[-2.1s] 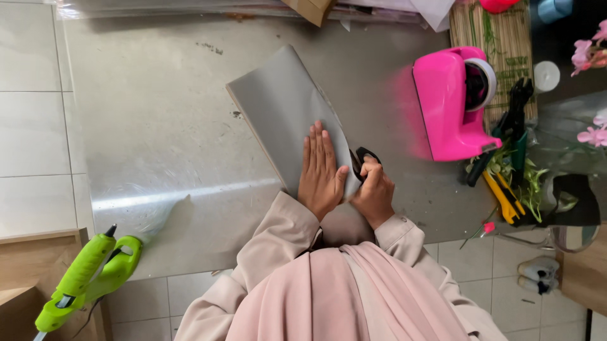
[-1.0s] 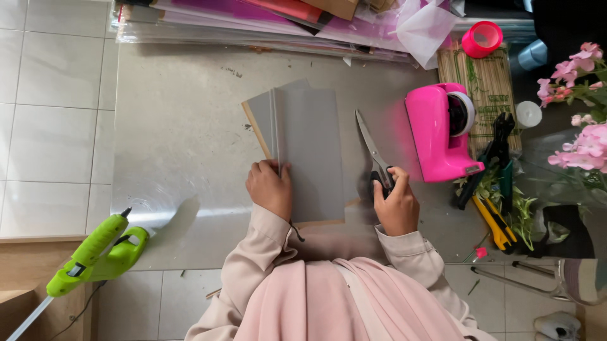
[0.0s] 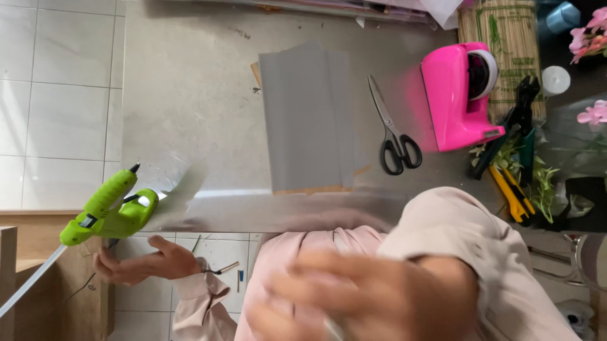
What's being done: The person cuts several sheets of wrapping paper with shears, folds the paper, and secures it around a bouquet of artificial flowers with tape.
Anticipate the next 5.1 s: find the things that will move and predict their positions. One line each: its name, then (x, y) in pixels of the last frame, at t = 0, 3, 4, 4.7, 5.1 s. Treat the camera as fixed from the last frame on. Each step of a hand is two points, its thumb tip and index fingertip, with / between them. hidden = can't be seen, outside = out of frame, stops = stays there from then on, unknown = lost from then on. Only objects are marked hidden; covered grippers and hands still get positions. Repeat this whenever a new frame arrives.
green glue gun: (109, 208) outside outside outside hidden
grey gold-edged wrapping sheet: (302, 121) (302, 121) (295, 117) (289, 119) (296, 92)
left hand: (155, 241)/(109, 250) (165, 196)/(157, 192) (275, 143)/(251, 139) (271, 149)/(256, 142) (329, 134)/(301, 107)
right hand: (262, 313)/(234, 302) outside unknown

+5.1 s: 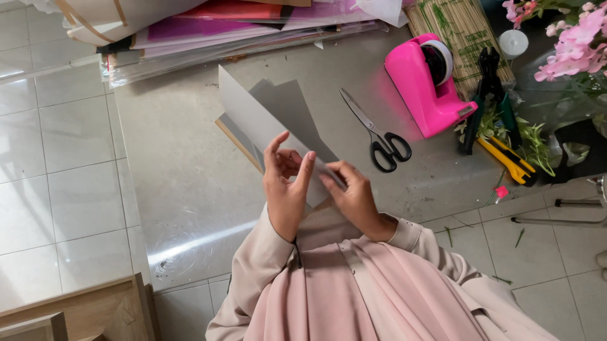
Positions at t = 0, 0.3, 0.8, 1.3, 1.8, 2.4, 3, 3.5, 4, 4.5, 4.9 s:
black-handled scissors: (376, 134) (376, 134) (378, 132) (375, 137) (385, 184) (358, 183) (360, 181) (360, 171) (350, 160) (326, 128) (305, 95)
grey gold-edged wrapping sheet: (270, 133) (292, 131) (276, 138) (261, 137) (251, 134) (267, 133) (287, 118) (278, 118) (279, 116) (274, 113) (270, 110)
left hand: (311, 159)/(280, 142) (321, 168)/(266, 165) (315, 162)/(293, 158) (289, 147)/(272, 148) (279, 144)/(264, 147) (303, 160)/(265, 156) (325, 142)/(310, 121) (321, 141)/(300, 125) (322, 140)/(301, 123) (317, 142)/(300, 124) (314, 142)/(296, 123)
right hand: (323, 184)/(323, 171) (340, 164)/(342, 158) (370, 156)/(373, 141) (385, 163)/(390, 140) (381, 232)/(396, 185) (364, 215)/(372, 183) (360, 210)/(378, 183) (359, 199)/(374, 176) (353, 185)/(362, 165) (339, 154)/(336, 132) (313, 125)/(318, 99)

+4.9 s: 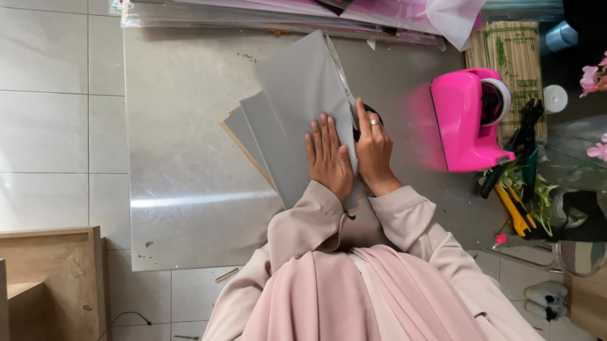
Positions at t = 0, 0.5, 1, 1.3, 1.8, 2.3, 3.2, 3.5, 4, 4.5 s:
black-handled scissors: (350, 99) (354, 110) (400, 113) (393, 144) (405, 182) (415, 214) (388, 221) (388, 220) (382, 206) (371, 191)
grey gold-edged wrapping sheet: (303, 102) (305, 108) (360, 106) stops
grey gold-edged wrapping sheet: (267, 137) (267, 137) (280, 151) (276, 140) (281, 110) (320, 100) (305, 104) (303, 105) (293, 113) (290, 114)
left hand: (347, 152)/(331, 126) (327, 160)/(324, 142) (293, 186)/(265, 181) (285, 184)/(272, 184) (322, 153)/(316, 109) (355, 166)/(352, 141) (344, 143)/(343, 121) (343, 143)/(342, 122) (338, 152)/(320, 131) (340, 152)/(321, 129)
right hand: (347, 132)/(361, 106) (337, 146)/(364, 110) (378, 144)/(410, 118) (377, 165)/(404, 142) (394, 204)/(415, 187) (399, 240)/(422, 225) (387, 249)/(397, 230) (386, 250)/(397, 231) (379, 239)/(394, 219) (371, 221)/(381, 203)

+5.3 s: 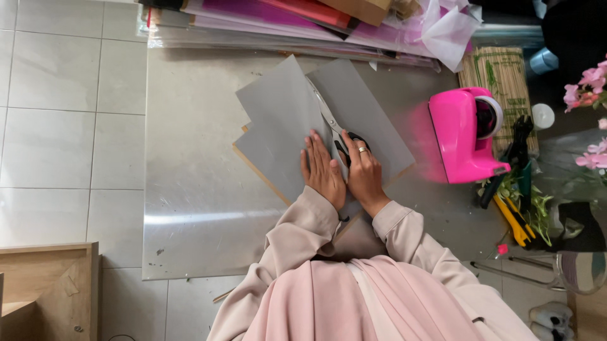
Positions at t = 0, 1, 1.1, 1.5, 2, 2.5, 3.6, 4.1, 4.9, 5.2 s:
black-handled scissors: (335, 128) (400, 113) (408, 115) (406, 116) (407, 127) stops
artificial flower bouquet with cardboard base: (365, 9) (365, 9) (365, 9) (365, 9) (365, 9) (365, 9) (365, 9) (294, 2) outside (374, 65)
grey gold-edged wrapping sheet: (370, 114) (370, 114) (370, 114) (370, 114) (347, 111) (356, 109) hidden hidden hidden hidden
grey gold-edged wrapping sheet: (285, 118) (294, 132) (294, 132) (294, 132) (324, 111) (296, 103) stops
grey gold-edged wrapping sheet: (267, 163) (267, 163) (267, 163) (279, 178) (296, 167) (248, 160) (241, 178) (262, 176) (261, 186) (265, 203)
left hand: (336, 165)/(318, 142) (273, 165)/(244, 153) (264, 164)/(219, 157) (261, 168)/(234, 158) (255, 168)/(243, 163) (180, 167)/(187, 162) (204, 152)/(205, 153) (210, 150)/(212, 151) (222, 152)/(218, 148) (249, 156)/(228, 149)
right hand: (344, 157)/(343, 137) (398, 135)/(406, 116) (404, 138)/(413, 121) (400, 145)/(410, 131) (343, 180)/(340, 158) (375, 122)/(383, 100) (334, 132)/(346, 118) (309, 86)/(328, 59) (374, 59)/(385, 28) (387, 111)/(384, 103)

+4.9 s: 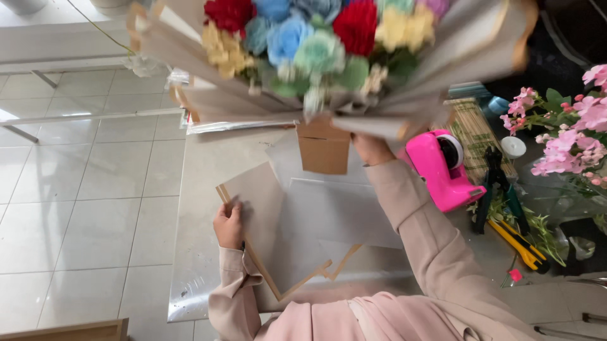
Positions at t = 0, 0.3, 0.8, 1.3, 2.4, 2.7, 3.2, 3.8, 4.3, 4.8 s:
artificial flower bouquet with cardboard base: (322, 71) (349, 125) (361, 148) stops
grey gold-edged wrapping sheet: (270, 227) (273, 237) (278, 232) stops
small grey gold-edged wrapping piece: hidden (277, 219) (286, 224) (317, 224) (316, 227) (314, 252) (351, 244) (378, 197) (350, 202) (350, 201)
left hand: (240, 207)/(238, 204) (261, 205)/(245, 202) (273, 209)/(263, 213) (265, 203)/(263, 221) (332, 306)/(327, 287) (329, 317)/(321, 297) (284, 244)/(297, 223) (368, 242)/(357, 216) (353, 218)/(337, 214) (351, 225)/(336, 221)
right hand: (341, 119)/(347, 100) (365, 156)/(364, 152) (374, 174)/(393, 148) (348, 205)/(355, 211) (344, 280)/(323, 258) (375, 315)/(342, 268) (409, 233)/(396, 215) (366, 258)/(364, 222) (356, 226)/(369, 230) (358, 222)/(365, 223)

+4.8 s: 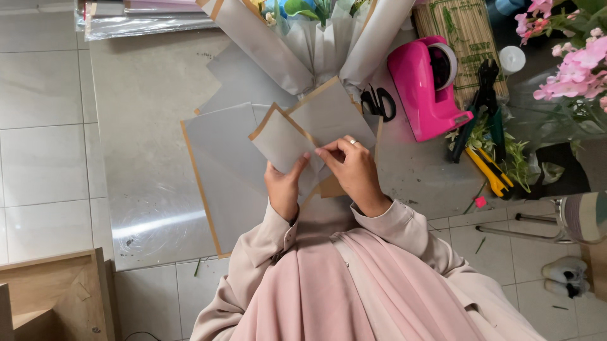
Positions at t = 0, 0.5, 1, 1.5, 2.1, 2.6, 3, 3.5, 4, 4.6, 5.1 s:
small grey gold-edged wrapping piece: (311, 131) (308, 135) (312, 137) (314, 139) (314, 140) (315, 140) (315, 141) (315, 142) (316, 140) (313, 138) (321, 144)
left hand: (312, 159)/(295, 154) (298, 160)/(285, 155) (304, 159)/(291, 153) (305, 163)/(293, 157) (307, 167)/(293, 164) (305, 172)/(292, 170) (304, 174)/(292, 170) (302, 176)/(291, 170) (316, 182)/(299, 171) (314, 181)/(294, 170) (301, 173)/(281, 158)
right hand: (320, 155)/(328, 156) (462, 113)/(463, 111) (471, 113)/(477, 102) (459, 137)/(458, 135) (330, 175)/(333, 174) (324, 177)/(326, 177) (324, 179)/(326, 178) (321, 181)/(324, 180) (322, 181)/(325, 180) (327, 180)/(345, 167) (325, 184)/(318, 180)

